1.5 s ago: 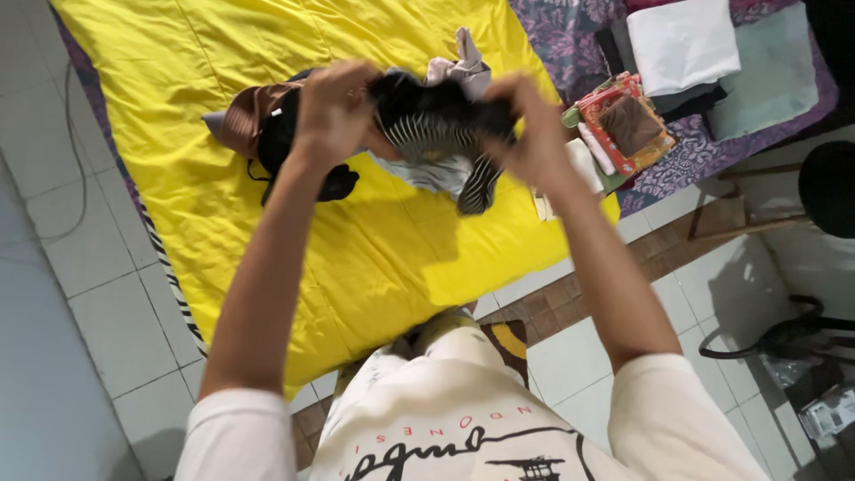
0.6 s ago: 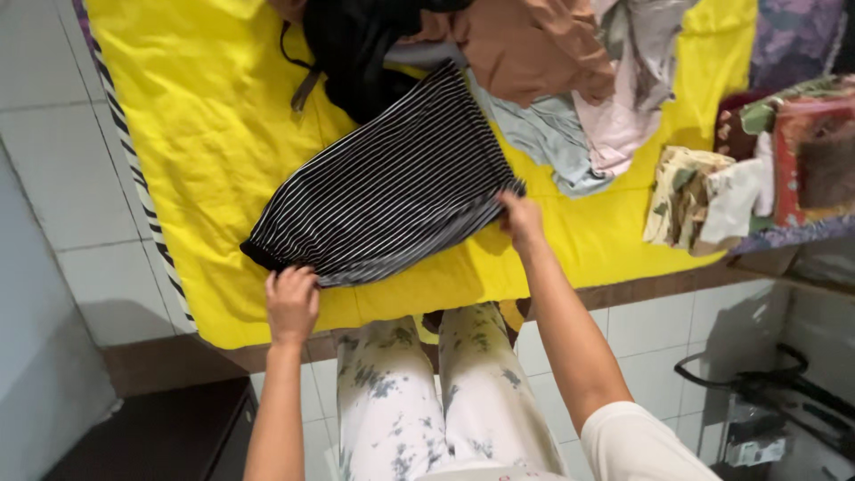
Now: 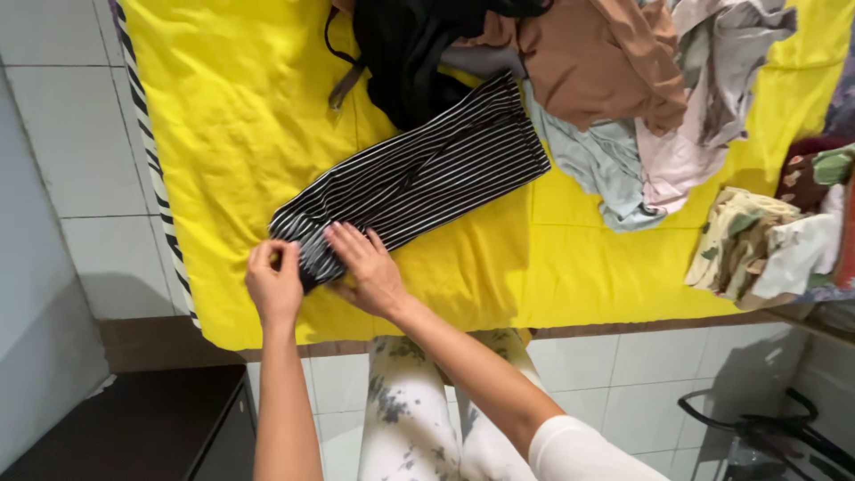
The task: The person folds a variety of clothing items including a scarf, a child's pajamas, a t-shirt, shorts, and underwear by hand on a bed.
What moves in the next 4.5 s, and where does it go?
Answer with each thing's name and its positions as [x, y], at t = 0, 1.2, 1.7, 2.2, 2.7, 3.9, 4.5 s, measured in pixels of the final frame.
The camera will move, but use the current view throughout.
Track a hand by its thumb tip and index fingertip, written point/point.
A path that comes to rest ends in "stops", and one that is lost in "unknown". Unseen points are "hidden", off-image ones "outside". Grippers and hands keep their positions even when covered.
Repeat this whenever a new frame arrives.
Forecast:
black and white striped garment: [407, 180] [446, 204] [466, 194] stops
brown scarf: [601, 60] [601, 60] [568, 41] [517, 50] [492, 55] stops
pink underwear: [675, 158] [675, 158] [675, 158] [652, 112] [642, 203] [585, 263] [516, 255]
left hand: [294, 238]/[290, 242] [430, 211]/[377, 183] [479, 207]/[475, 171] [510, 132]/[503, 117] [545, 261]/[562, 255] [491, 217]/[505, 202] [445, 314]/[456, 302]
right hand: [338, 289]/[327, 248] [464, 214]/[461, 221] [609, 89]/[619, 75] [619, 142]/[638, 122] [644, 304]/[656, 306] [674, 254]/[680, 243] [561, 314]/[561, 299]

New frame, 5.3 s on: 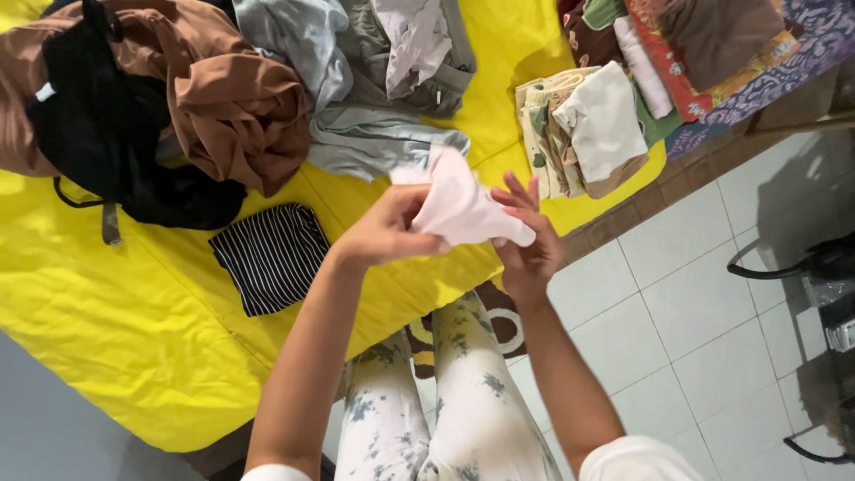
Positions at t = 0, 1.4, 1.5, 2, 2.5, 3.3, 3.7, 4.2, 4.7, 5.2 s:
pink underwear: [461, 204] [372, 213] stops
light blue underwear: [377, 142] [390, 138] [404, 133] [436, 169] [504, 95] [492, 219] [461, 180] [470, 199] [507, 164] [463, 173]
left hand: [442, 250]/[460, 220] [364, 179]/[348, 143] [386, 161]/[389, 124] [353, 195]/[364, 192] [308, 88]/[307, 74] [388, 192]/[394, 192] [389, 239]/[391, 215] [465, 190]/[470, 164] [513, 170]/[525, 153] [420, 215]/[412, 181]
right hand: [498, 229]/[506, 205] [443, 133]/[448, 128] [470, 135]/[464, 127] [460, 215]/[437, 191] [694, 143]/[720, 136] [634, 146]/[636, 149] [565, 214]/[570, 187] [490, 202]/[537, 181] [534, 191]/[561, 157] [480, 223]/[467, 206]

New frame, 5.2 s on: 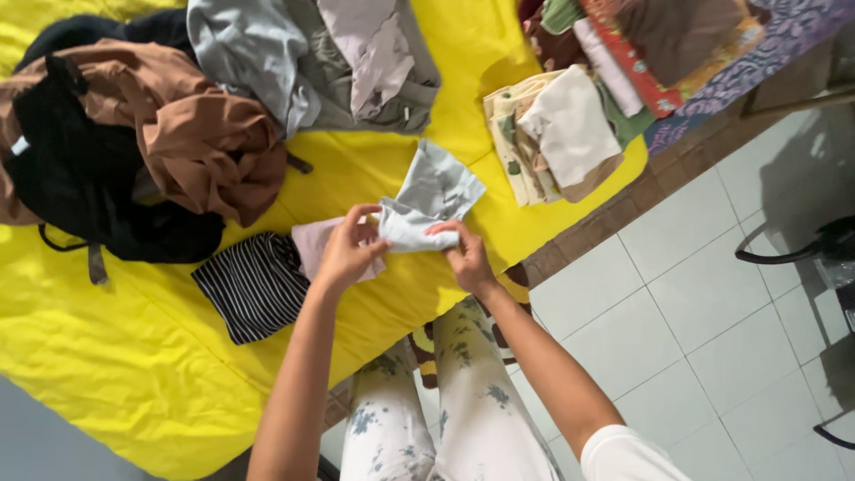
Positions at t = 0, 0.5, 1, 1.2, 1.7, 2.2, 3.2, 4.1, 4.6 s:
light blue underwear: [430, 200] [419, 187] [306, 241] [318, 236] stops
lilac underwear: [370, 51] [370, 51] [370, 51] [370, 51] [364, 43] [411, 201] [393, 157] [374, 228] [398, 147]
left hand: [389, 247]/[380, 213] [304, 249]/[307, 242] [323, 245]/[324, 223] [362, 241]/[339, 208] [363, 244]/[336, 212] [377, 228]/[383, 203] [319, 226]/[324, 216] [244, 156]/[264, 154] [265, 192]/[265, 139]
right hand: [449, 249]/[434, 234] [447, 190]/[468, 183] [337, 223]/[353, 196] [364, 164]/[366, 139] [383, 118]/[367, 113] [435, 227]/[424, 205] [488, 232]/[491, 222] [479, 236]/[470, 234] [531, 212]/[530, 119]

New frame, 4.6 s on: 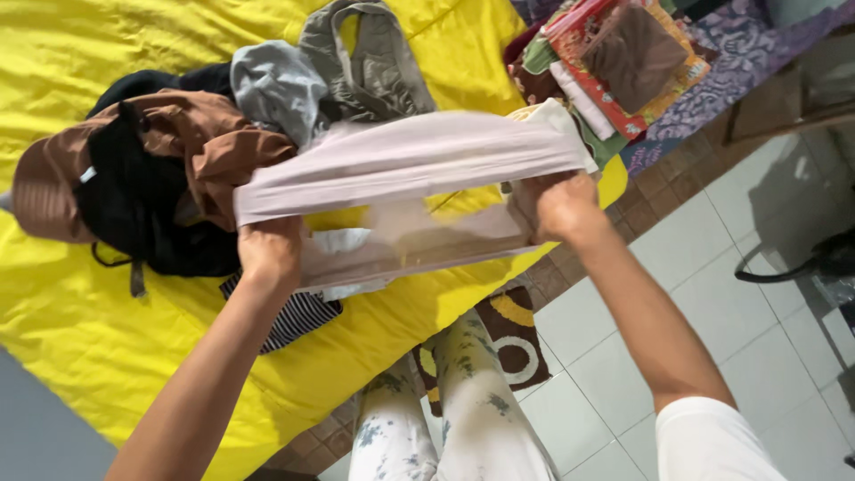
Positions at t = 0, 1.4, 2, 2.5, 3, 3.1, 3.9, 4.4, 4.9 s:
light blue underwear: [341, 257] [341, 257] [341, 257] [341, 257] [341, 257] [336, 259] [349, 226] [364, 236] [364, 236]
lilac underwear: [407, 187] [425, 242] [419, 249] [458, 183] [444, 201] [445, 208] [370, 191] [372, 203] hidden
olive gray underwear: [367, 69] [367, 69] [367, 69] [367, 69] [367, 69] [367, 69] [367, 69] [340, 81] [549, 285]
left hand: [290, 231]/[291, 185] [340, 290]/[351, 270] [453, 240]/[452, 235] [418, 225]/[419, 195] [337, 266]/[334, 238] [378, 284]/[368, 248] [393, 264]/[372, 215] [344, 198]/[339, 165] [365, 322]/[382, 293]
right hand: [531, 241]/[525, 159] [514, 292]/[519, 273] [442, 256]/[487, 238] [470, 230]/[475, 223] [471, 206]/[489, 204] [462, 209]/[481, 214] [401, 184]/[385, 185] [379, 142]/[382, 128] [701, 147]/[691, 130]

